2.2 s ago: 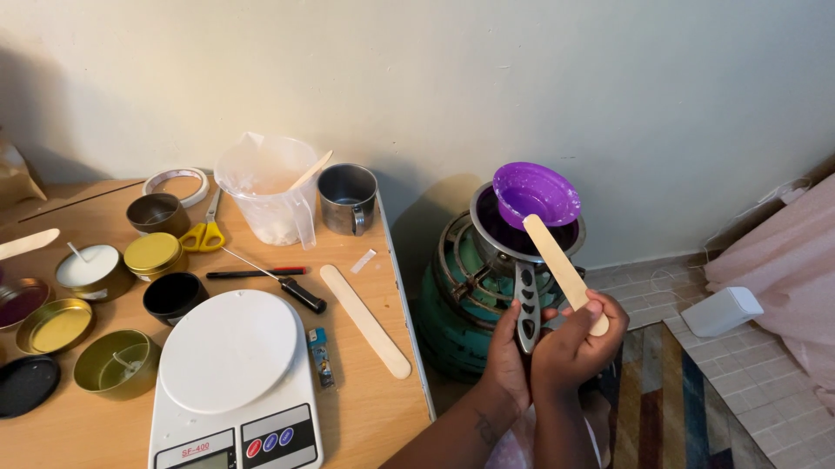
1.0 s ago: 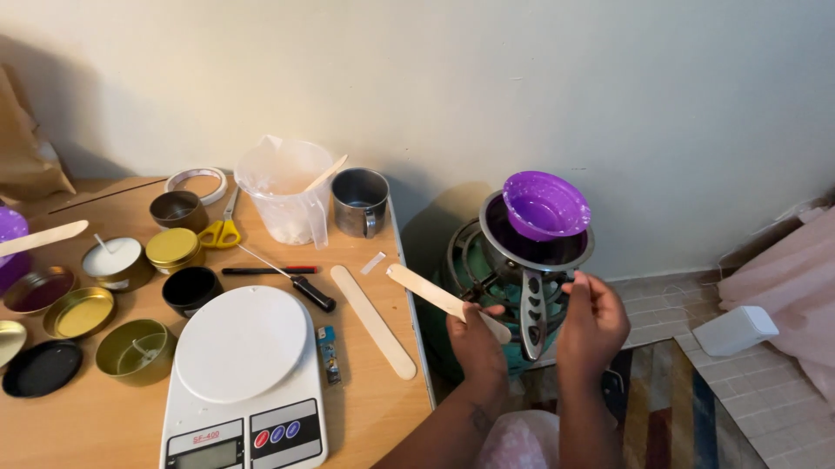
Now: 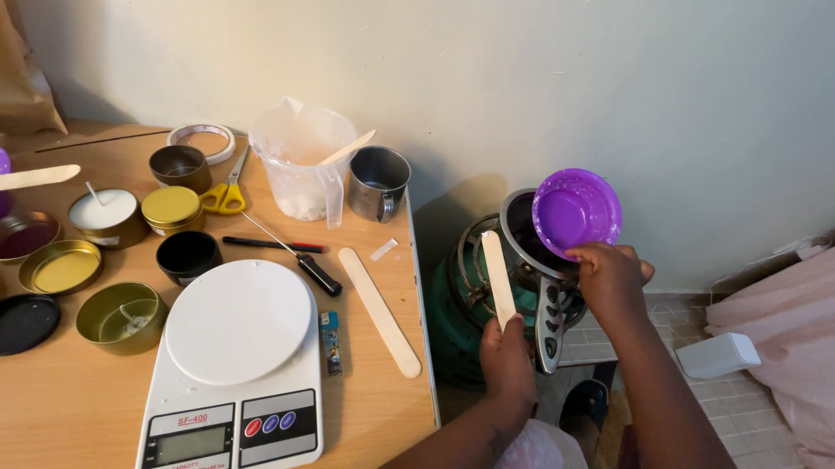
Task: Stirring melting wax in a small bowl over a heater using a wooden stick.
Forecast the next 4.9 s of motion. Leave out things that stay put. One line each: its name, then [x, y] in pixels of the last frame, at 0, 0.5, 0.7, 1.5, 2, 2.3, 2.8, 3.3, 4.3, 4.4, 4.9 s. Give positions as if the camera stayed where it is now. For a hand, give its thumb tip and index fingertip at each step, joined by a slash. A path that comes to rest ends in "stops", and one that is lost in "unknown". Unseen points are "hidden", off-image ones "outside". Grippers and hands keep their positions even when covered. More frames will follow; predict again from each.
right hand: [593, 261]/[565, 258] [588, 265]/[559, 256] [585, 262]/[555, 249] [599, 249]/[581, 220] [604, 260]/[597, 248] [596, 265]/[589, 255] [592, 268]/[568, 258] [588, 275]/[561, 260] [589, 275]/[553, 255] stops

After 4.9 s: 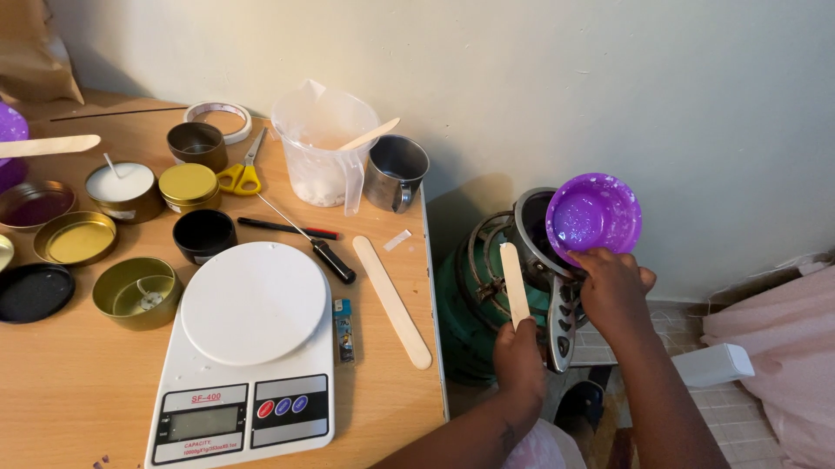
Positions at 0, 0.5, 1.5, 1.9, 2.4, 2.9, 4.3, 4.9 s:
small purple plastic bowl: [594, 220] [590, 217] [583, 217] [575, 215] [570, 210] [572, 211] stops
right hand: [599, 280]/[566, 255] [595, 277]/[571, 239] [621, 269]/[603, 242] [600, 259]/[601, 231] [598, 257]/[585, 240] [590, 259]/[582, 249] [600, 280]/[577, 257] [597, 280]/[575, 260]

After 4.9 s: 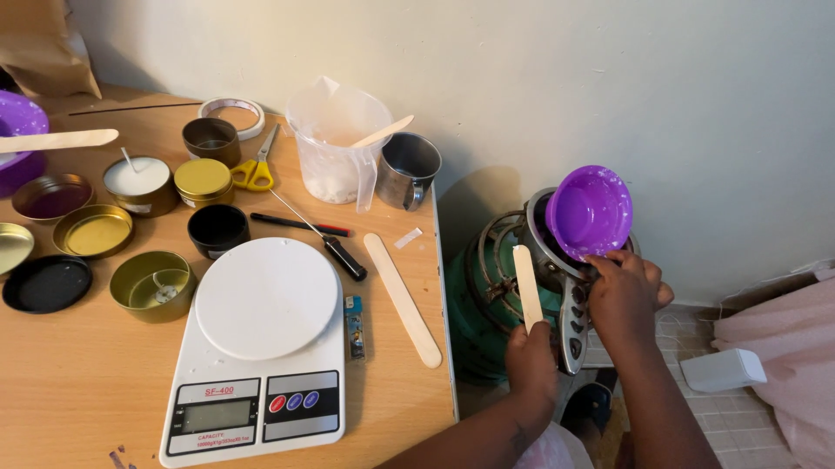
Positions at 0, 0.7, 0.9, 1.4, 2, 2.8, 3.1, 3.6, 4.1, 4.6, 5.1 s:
small purple plastic bowl: [590, 212] [591, 213] [591, 214] [590, 213] [588, 210] [596, 219] [601, 218] stops
right hand: [609, 282]/[586, 262] [611, 282]/[586, 263] [611, 284]/[585, 262] [606, 279]/[583, 260] [611, 276]/[596, 232] [604, 264]/[618, 236] [601, 266]/[597, 252] [611, 287]/[586, 257] stops

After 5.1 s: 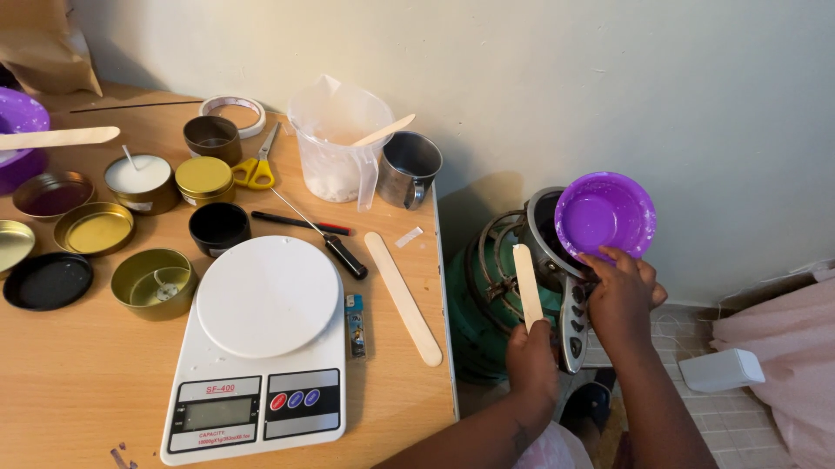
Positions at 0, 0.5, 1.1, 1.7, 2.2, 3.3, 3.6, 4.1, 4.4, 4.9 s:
small purple plastic bowl: [605, 218] [605, 218] [607, 219] [600, 213] [585, 208] [590, 209] [598, 212] [606, 215] stops
right hand: [608, 284]/[580, 257] [605, 285]/[578, 258] [608, 285]/[580, 260] [609, 279]/[582, 244] [626, 279]/[614, 236] [598, 263]/[597, 246] [592, 267]/[590, 249] [602, 279]/[589, 252] stops

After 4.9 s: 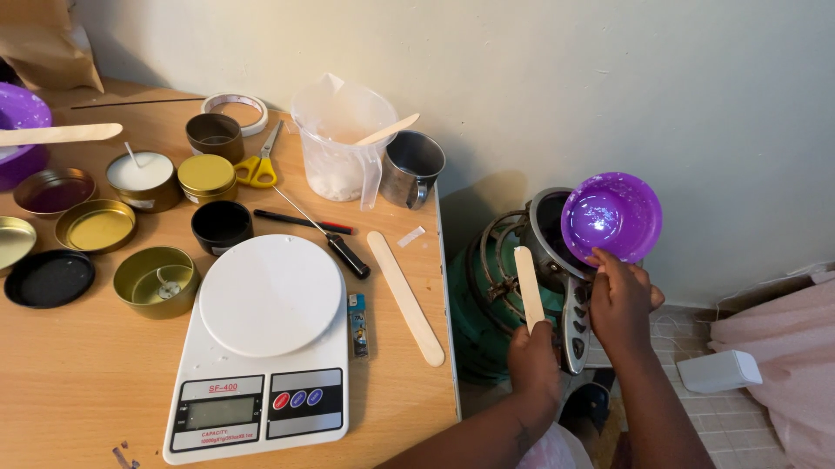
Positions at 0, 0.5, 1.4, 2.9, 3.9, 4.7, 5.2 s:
wooden stirring stick: [532, 305] [532, 305] [532, 305] [532, 305] [532, 304] [532, 305] [549, 301]
small purple plastic bowl: [612, 219] [612, 219] [612, 220] [612, 221] [601, 218] [584, 217] [591, 225]
left hand: [546, 325]/[545, 341] [545, 325]/[544, 341] [545, 326]/[547, 342] [545, 325]/[542, 343] [545, 325]/[546, 342] [547, 325]/[549, 340] [565, 314]/[564, 330]
right hand: [602, 274]/[589, 252] [604, 272]/[593, 251] [605, 273]/[591, 252] [603, 276]/[590, 254] [611, 265]/[611, 248] [595, 271]/[595, 246] [590, 258]/[579, 250]

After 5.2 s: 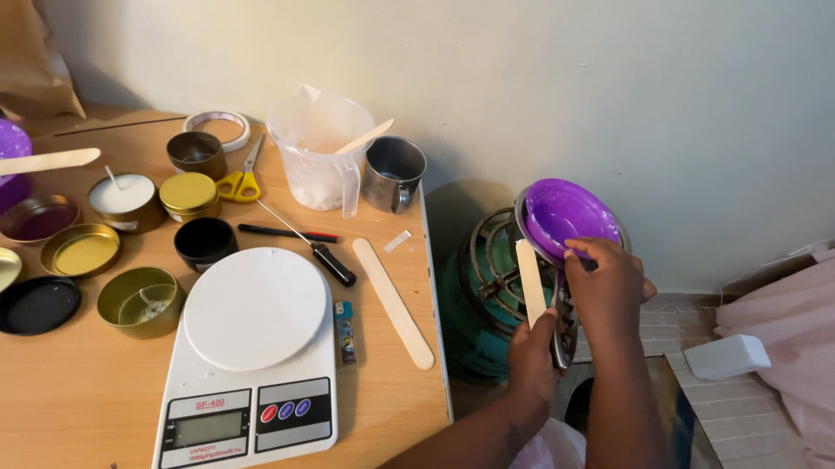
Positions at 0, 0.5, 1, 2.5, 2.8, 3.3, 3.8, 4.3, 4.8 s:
wooden stirring stick: [535, 298] [544, 302] [551, 335] [539, 319] [539, 322] [534, 324] stops
small purple plastic bowl: [571, 220] [583, 221] [608, 247] [586, 219] [594, 218] [604, 213] [601, 207] stops
small metal saucepan: [571, 234] [579, 236] [588, 262] [578, 238] stops
left hand: [552, 311]/[552, 327] [542, 312]/[558, 317] [548, 335]/[568, 356] [546, 309]/[572, 317] [548, 312]/[567, 321] [543, 312]/[562, 319] [544, 317]/[556, 327] [542, 320]/[556, 331] [549, 311]/[562, 318]
right hand: [572, 254]/[561, 246] [578, 246]/[579, 237] [610, 223]/[604, 222] [560, 239]/[557, 238] [574, 246]/[567, 241] [587, 253]/[579, 241] [599, 266]/[573, 248] stops

